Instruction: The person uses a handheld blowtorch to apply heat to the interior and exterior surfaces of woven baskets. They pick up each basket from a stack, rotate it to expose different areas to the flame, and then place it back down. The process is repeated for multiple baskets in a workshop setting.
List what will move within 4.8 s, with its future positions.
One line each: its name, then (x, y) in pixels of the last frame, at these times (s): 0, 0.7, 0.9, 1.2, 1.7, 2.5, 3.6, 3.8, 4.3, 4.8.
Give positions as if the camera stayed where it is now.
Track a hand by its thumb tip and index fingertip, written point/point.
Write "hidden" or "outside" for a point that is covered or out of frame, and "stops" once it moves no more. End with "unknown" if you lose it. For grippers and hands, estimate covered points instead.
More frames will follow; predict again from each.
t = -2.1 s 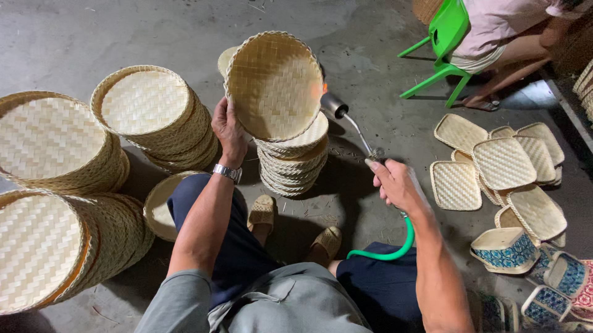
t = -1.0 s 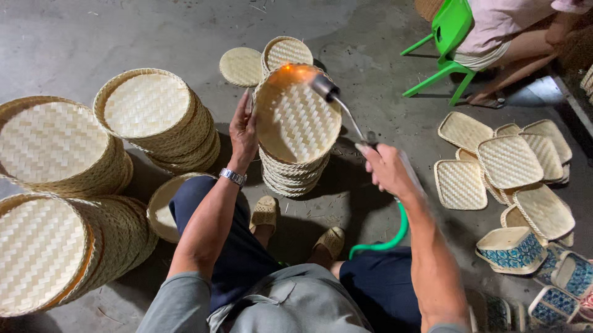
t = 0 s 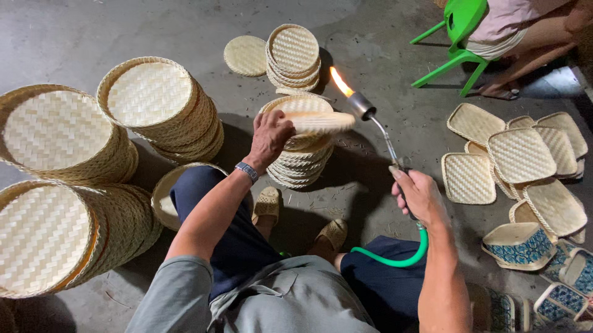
gas blowtorch with green hose: (388, 142) (335, 134) (352, 121) (377, 116) (360, 121) (321, 137) (345, 140) (362, 133) (375, 140) (386, 139)
round woven bamboo basket: (310, 122) (297, 91) (298, 91) (295, 87) (296, 85) (285, 72) (254, 54) (258, 54) (273, 63) (276, 80)
left hand: (292, 129)/(289, 127) (255, 98)/(263, 100) (253, 97)/(261, 101) (246, 96)/(252, 98) (245, 96)/(251, 95) (242, 94)/(248, 91) (216, 92)/(221, 80) (214, 90)/(221, 78) (219, 80)/(227, 73) (219, 73)/(229, 68)
right hand: (394, 170)/(397, 191) (352, 165)/(359, 180) (360, 151)/(364, 168) (380, 143)/(381, 164) (371, 149)/(373, 171) (339, 165)/(337, 170) (361, 170)/(368, 188) (374, 161)/(380, 181) (392, 164)/(397, 188) (402, 163)/(401, 183)

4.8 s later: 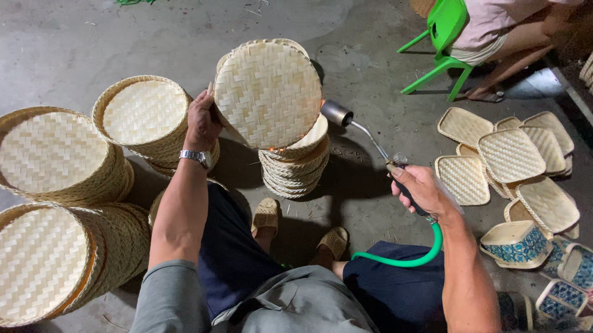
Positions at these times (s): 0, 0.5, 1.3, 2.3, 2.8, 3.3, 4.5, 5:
gas blowtorch with green hose: (377, 146) (381, 135) (356, 152) (361, 143) (360, 97) hidden (402, 114) (393, 119)
round woven bamboo basket: (268, 95) (275, 105) (283, 95) (286, 96) (261, 88) (185, 169) (199, 216) (179, 216)
left hand: (212, 91)/(221, 86) (222, 97)/(229, 96) (238, 102)/(241, 103) (243, 104)/(249, 105) (222, 106)/(229, 103) (171, 214)/(170, 208) (189, 232)/(188, 235) (188, 158)/(171, 146)
right hand: (394, 169)/(395, 188) (395, 157)/(393, 172) (370, 172)/(382, 192) (375, 164)/(385, 183) (370, 130)/(373, 148) unknown

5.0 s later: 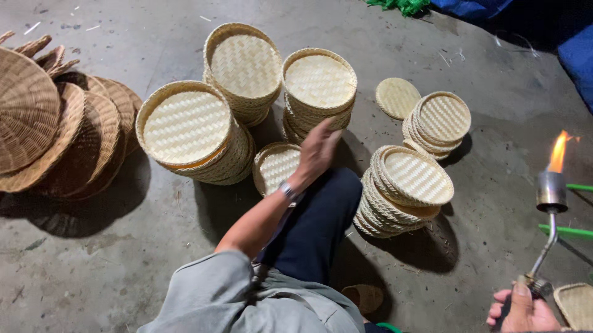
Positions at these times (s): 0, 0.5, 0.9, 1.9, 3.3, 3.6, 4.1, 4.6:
gas blowtorch with green hose: (546, 250) (530, 263) (517, 269) (505, 223) (453, 216) (474, 213) (488, 230) (518, 228)
round woven bamboo basket: (416, 176) (420, 178) (421, 178) (450, 147) (456, 134) (452, 135) (452, 125) (445, 119)
left hand: (336, 137)/(333, 120) (393, 176)/(380, 169) (402, 180)/(392, 164) (421, 123)/(423, 127) (400, 115)/(403, 121) (399, 115)/(402, 118) (392, 108)/(392, 116) (384, 106)/(390, 109)
right hand: (518, 286)/(506, 295) (493, 289)/(490, 298) (485, 296)/(477, 301) (478, 265)/(473, 276) (449, 249)/(447, 257) (470, 249)/(469, 267) (479, 261)/(475, 272) (493, 264)/(487, 277)

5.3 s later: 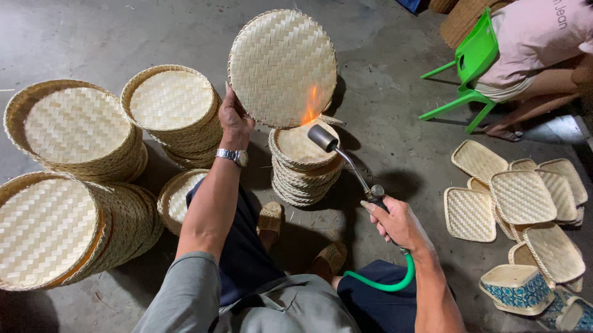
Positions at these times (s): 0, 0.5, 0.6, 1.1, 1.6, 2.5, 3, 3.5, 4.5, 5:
gas blowtorch with green hose: (357, 172) (388, 156) (390, 154) (392, 147) (360, 132) (368, 149) (380, 142) (341, 175) (362, 173) (382, 165)
round woven bamboo basket: (283, 68) (288, 81) (288, 86) (294, 105) (302, 105) (292, 93) (292, 90) (269, 76) (279, 74) (283, 85)
left hand: (230, 87)/(239, 79) (231, 87)/(236, 89) (233, 87)/(236, 93) (246, 88)/(251, 94) (264, 95)/(267, 102) (248, 92)/(253, 87) (243, 95)/(247, 87) (226, 94)/(231, 87) (227, 88)/(231, 85) (227, 87)/(233, 83)
right hand: (370, 203)/(373, 214) (396, 187)/(401, 204) (398, 186)/(402, 203) (400, 176)/(406, 194) (367, 165)/(374, 181) (372, 185)/(375, 196) (379, 174)/(386, 188) (355, 203)/(359, 210) (373, 199)/(379, 214) (391, 197)/(395, 210)

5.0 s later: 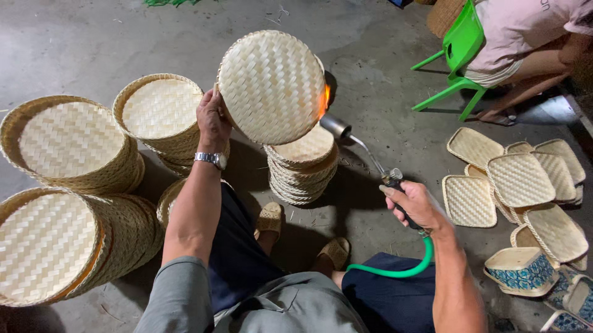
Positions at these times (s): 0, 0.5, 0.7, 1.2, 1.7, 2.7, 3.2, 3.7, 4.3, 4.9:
gas blowtorch with green hose: (373, 159) (383, 152) (385, 136) (364, 149) (383, 138) (385, 110) (388, 121) (345, 151) (346, 175) (341, 169)
round woven bamboo basket: (271, 87) (278, 107) (286, 115) (283, 99) (283, 84) (320, 114) (330, 167) (326, 129) (282, 82) (281, 84)
left hand: (216, 92)/(221, 88) (228, 95)/(233, 89) (242, 100)/(247, 95) (263, 107)/(268, 101) (292, 141)/(296, 136) (328, 181)/(336, 166) (299, 130)/(305, 119) (281, 122)/(285, 116) (246, 105)/(245, 95) (241, 110)/(241, 104)
right hand: (385, 189)/(390, 203) (395, 182)/(400, 198) (393, 167)/(399, 183) (375, 180)/(384, 195) (387, 169)/(395, 186) (362, 145)/(370, 151) (379, 159)/(386, 162) (364, 178)/(365, 193) (358, 198)/(360, 205) (357, 199)/(363, 214)

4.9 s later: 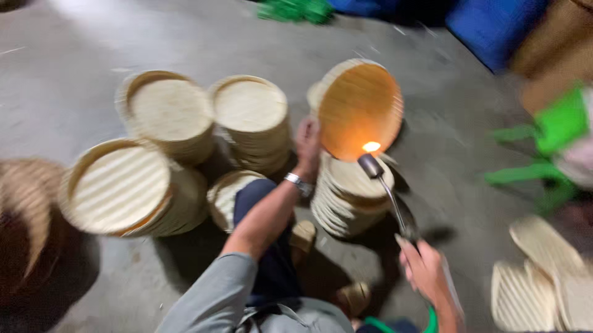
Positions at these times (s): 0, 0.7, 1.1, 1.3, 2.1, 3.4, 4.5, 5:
gas blowtorch with green hose: (396, 208) (422, 193) (415, 188) (411, 182) (441, 170) (477, 158) (388, 205) (439, 180)
round woven bamboo basket: (359, 110) (352, 95) (344, 96) (344, 96) (356, 112) (394, 152) (370, 130) (364, 130)
left hand: (316, 124)/(317, 118) (308, 114)/(308, 107) (301, 113)/(304, 107) (302, 113)/(303, 105) (312, 117)/(315, 110) (335, 162)/(340, 153) (328, 127)/(332, 122) (320, 125)/(325, 122)
right hand: (404, 243)/(405, 261) (383, 209)/(388, 226) (417, 219)/(419, 238) (419, 213)/(421, 233) (442, 197)/(443, 219) (431, 184)/(438, 192) (400, 236)/(399, 243) (434, 213)/(434, 229)

